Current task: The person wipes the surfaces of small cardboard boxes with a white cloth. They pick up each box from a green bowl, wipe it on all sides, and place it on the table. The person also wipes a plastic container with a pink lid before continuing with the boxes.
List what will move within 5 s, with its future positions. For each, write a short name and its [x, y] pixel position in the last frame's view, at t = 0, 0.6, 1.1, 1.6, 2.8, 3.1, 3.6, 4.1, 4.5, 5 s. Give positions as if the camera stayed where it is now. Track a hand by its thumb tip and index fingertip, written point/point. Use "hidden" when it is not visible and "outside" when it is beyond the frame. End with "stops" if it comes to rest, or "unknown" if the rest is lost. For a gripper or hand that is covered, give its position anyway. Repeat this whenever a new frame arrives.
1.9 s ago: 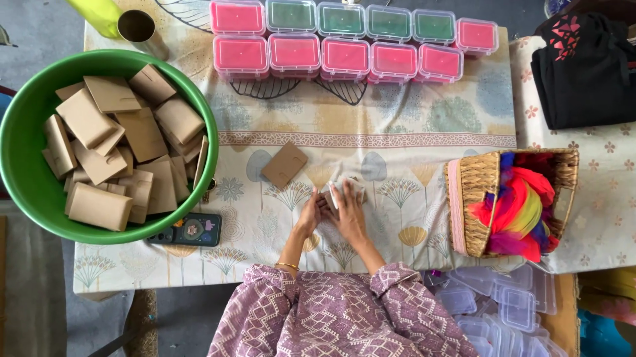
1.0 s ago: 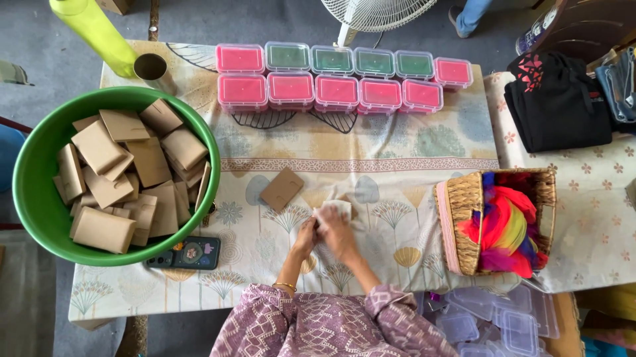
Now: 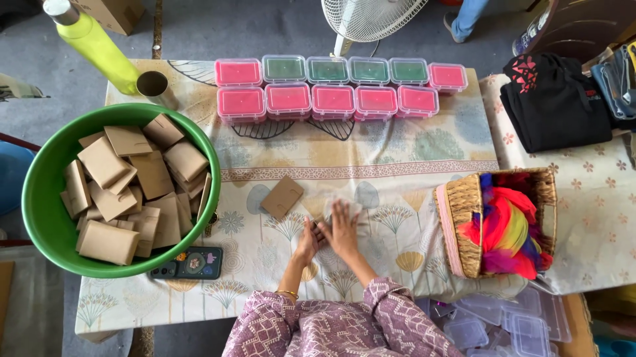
white cloth: [342, 209] [362, 205] [338, 213] [338, 214] [343, 212] [349, 210] [345, 213] [359, 209] [335, 221] [344, 208]
left hand: [305, 217]/[324, 217] [305, 215]/[323, 216] [315, 224]/[325, 223] [316, 221]/[324, 220] [314, 218]/[324, 219] [315, 220]/[326, 218] [312, 215]/[329, 218] [309, 216]/[324, 215] [319, 219]/[328, 214] [313, 218]/[325, 217]
right hand: [321, 221]/[338, 199] [352, 203]/[356, 197] [319, 235]/[325, 210] [313, 244]/[326, 210] [320, 237]/[327, 212] [336, 221]/[342, 201] [321, 237]/[338, 203] [352, 215]/[356, 197] [330, 230]/[331, 214] [323, 223]/[336, 197]

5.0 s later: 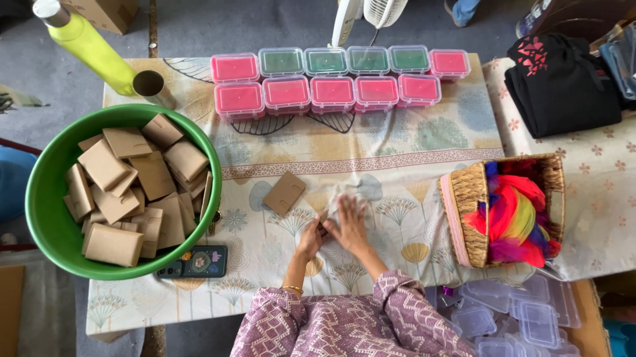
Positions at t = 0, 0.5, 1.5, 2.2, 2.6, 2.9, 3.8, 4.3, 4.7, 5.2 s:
white cloth: [347, 205] [342, 214] [351, 204] [348, 211] [347, 209] [371, 206] [336, 216] [344, 212] [364, 203] [340, 210]
right hand: [325, 221]/[338, 194] [331, 227]/[336, 203] [338, 214]/[341, 194] [329, 230]/[341, 201] [350, 215]/[344, 200] [366, 207]/[367, 196] [325, 232]/[331, 211] [328, 231]/[338, 206] [358, 205]/[357, 200] [324, 230]/[328, 206]

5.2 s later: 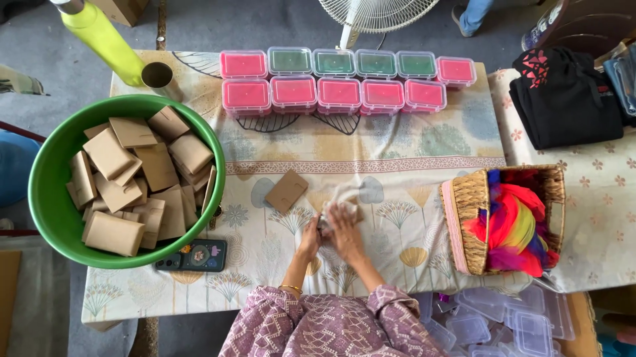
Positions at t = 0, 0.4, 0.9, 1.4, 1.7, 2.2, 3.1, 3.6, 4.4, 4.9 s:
white cloth: [340, 209] [340, 213] [336, 209] [344, 209] [363, 202] [341, 209] [332, 210] [332, 213] [358, 205] [342, 211]
right hand: [322, 228]/[328, 204] [326, 225]/[331, 203] [327, 216]/[323, 204] [327, 222]/[335, 199] [360, 205]/[364, 193] [324, 228]/[331, 203] [320, 225]/[324, 200] [317, 234]/[322, 205] [347, 209]/[351, 198] [336, 219]/[341, 205]

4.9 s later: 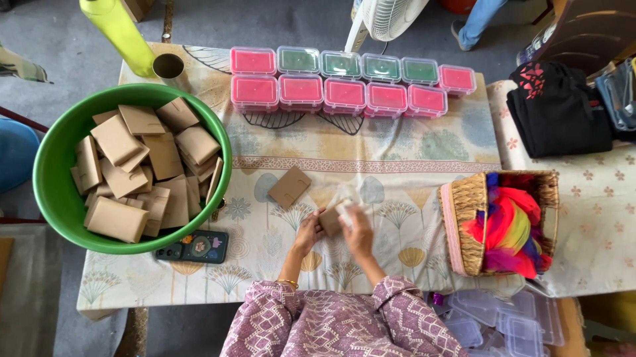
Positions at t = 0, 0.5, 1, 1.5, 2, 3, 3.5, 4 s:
small brown cardboard box: [335, 218] [335, 221] [335, 218] [338, 218] [335, 219] [353, 209] [344, 213] [342, 213]
white cloth: [347, 209] [345, 206] [340, 212] [361, 205] [338, 211] [349, 203] [372, 211] [338, 206]
right hand: [341, 216]/[346, 204] [332, 214]/[341, 194] [326, 227]/[337, 204] [351, 206]/[356, 203] [328, 218]/[333, 196] [347, 209]/[353, 201] [366, 202]/[365, 207] [326, 220]/[328, 199]

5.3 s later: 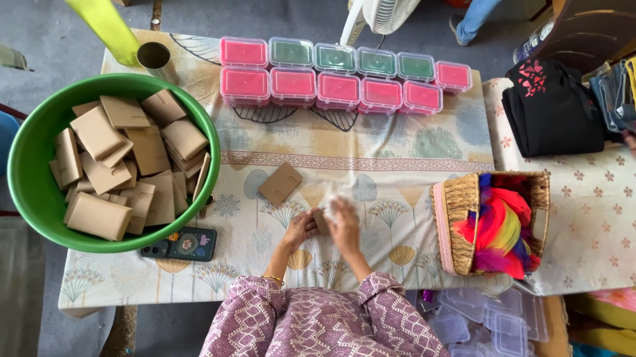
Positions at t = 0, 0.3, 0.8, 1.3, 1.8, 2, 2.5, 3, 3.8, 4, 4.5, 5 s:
white cloth: [336, 207] [341, 204] [333, 210] [356, 204] [331, 205] [336, 201] [329, 210] [341, 209] [337, 198] [348, 203] [326, 211] [330, 210]
left hand: [310, 212]/[318, 211] [306, 209]/[318, 211] [303, 206]/[317, 211] [311, 210]/[317, 211] [299, 207]/[313, 214] [307, 211]/[314, 214] [304, 209]/[314, 213] [299, 205]/[314, 216] [301, 206]/[316, 208] [305, 207]/[316, 211] stops
right hand: [326, 215]/[330, 199] [315, 223]/[330, 195] [320, 224]/[327, 201] [346, 205]/[355, 198] [306, 225]/[319, 197] [328, 208]/[332, 191] [310, 234]/[315, 208] [310, 231]/[339, 198] [338, 208]/[336, 197] [346, 208]/[347, 195] [316, 220]/[319, 199] [309, 232]/[326, 199]

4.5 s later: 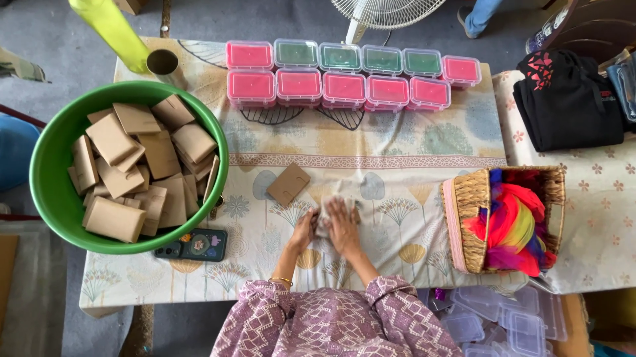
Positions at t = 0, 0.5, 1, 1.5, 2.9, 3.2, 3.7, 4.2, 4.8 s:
small brown cardboard box: [337, 218] [339, 216] [355, 202] [338, 218] [373, 194] [378, 190] stops
small brown cardboard box: [288, 184] [288, 184] [288, 184] [288, 184] [288, 184] [288, 184] [292, 183] [326, 204] [333, 219]
white cloth: [334, 209] [338, 208] [366, 198] [351, 206] [398, 190] [396, 211] [378, 212] [384, 211] [346, 206]
left hand: [311, 209]/[323, 211] [313, 209]/[320, 212] [311, 208]/[324, 205] [320, 211]/[326, 208] [314, 209]/[325, 207] [317, 208]/[326, 206] [292, 200]/[287, 179] [309, 198]/[314, 200] [318, 211]/[322, 213]
right hand: [324, 219]/[327, 198] [318, 231]/[334, 198] [358, 202]/[361, 190] [351, 214]/[350, 197] [389, 193]/[393, 187] [398, 214]/[401, 212] [368, 216]/[375, 209] [381, 220]/[381, 208] [341, 212]/[336, 200]

